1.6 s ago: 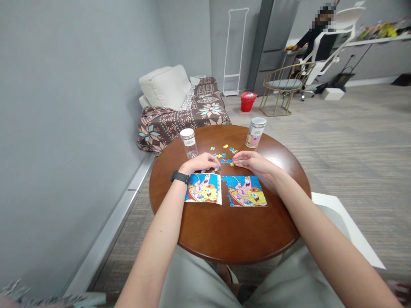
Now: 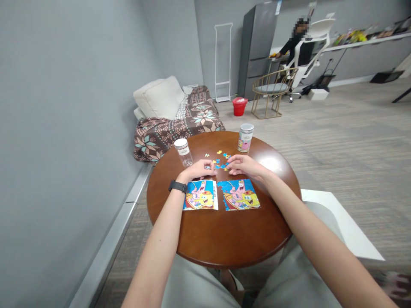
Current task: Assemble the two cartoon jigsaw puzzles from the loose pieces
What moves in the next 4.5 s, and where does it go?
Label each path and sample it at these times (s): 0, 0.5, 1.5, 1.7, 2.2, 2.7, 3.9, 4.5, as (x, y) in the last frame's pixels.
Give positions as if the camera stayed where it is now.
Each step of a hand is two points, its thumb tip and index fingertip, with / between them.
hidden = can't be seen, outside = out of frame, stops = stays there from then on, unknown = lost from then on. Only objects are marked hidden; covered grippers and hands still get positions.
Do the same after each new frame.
left hand: (219, 174)/(211, 172) (219, 176)/(216, 172) (215, 175)/(213, 173) (218, 179)/(217, 177) (220, 185)/(218, 182) (217, 178)/(213, 176) (219, 174)/(214, 172) (218, 174)/(213, 172)

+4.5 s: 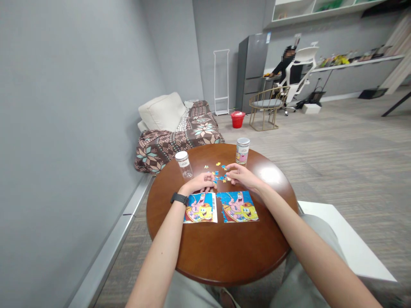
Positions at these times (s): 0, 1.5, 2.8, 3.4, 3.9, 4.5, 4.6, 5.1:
right hand: (224, 176)/(226, 169) (226, 184)/(225, 178) (225, 180)/(226, 176) (227, 181)/(226, 177) (225, 180)/(226, 176) (225, 182)/(225, 177) (226, 183)/(225, 178) (229, 185)/(226, 178)

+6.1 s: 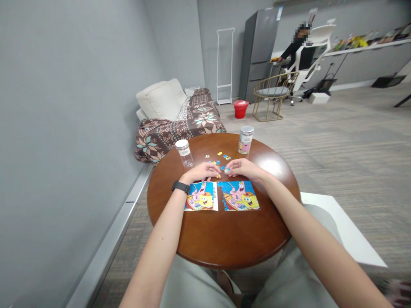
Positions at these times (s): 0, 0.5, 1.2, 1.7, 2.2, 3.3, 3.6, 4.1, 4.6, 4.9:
left hand: (222, 176)/(221, 175) (221, 175)/(220, 176) (220, 176)/(220, 173) (221, 176)/(221, 173) (220, 175)/(220, 172) (140, 152)/(151, 163) (142, 151)/(152, 163) (148, 150)/(157, 162) stops

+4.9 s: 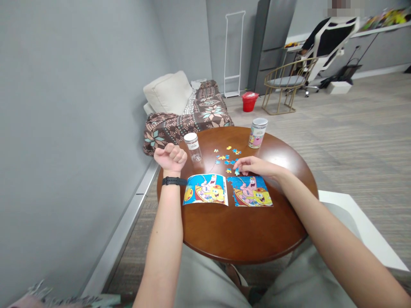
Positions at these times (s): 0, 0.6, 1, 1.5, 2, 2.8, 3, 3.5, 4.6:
light blue puzzle piece: (237, 172) (238, 164) (239, 161) (242, 159) (242, 162) (244, 165) stops
left hand: (159, 140)/(167, 154) (164, 140)/(169, 153) (178, 142)/(175, 152) (206, 170)/(201, 172) (210, 181)/(205, 179) (212, 169)/(205, 172) (216, 164)/(213, 166) (216, 165)/(218, 164) (215, 167)/(214, 168)
right hand: (237, 172)/(234, 171) (237, 165)/(238, 163) (238, 163)/(236, 161) (241, 158)/(236, 158) (244, 161)/(240, 161) (247, 162)/(243, 161) stops

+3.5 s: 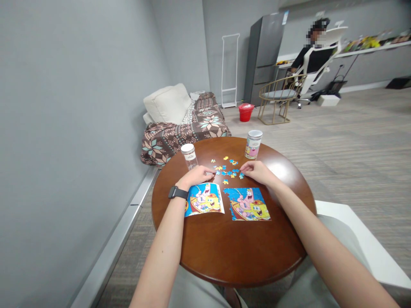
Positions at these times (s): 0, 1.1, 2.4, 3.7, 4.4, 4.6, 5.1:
left hand: (213, 177)/(216, 175) (213, 178)/(212, 179) (212, 177)/(210, 177) (221, 191)/(217, 190) (220, 190)/(218, 190) (220, 189)/(218, 190) (217, 184)/(213, 185)

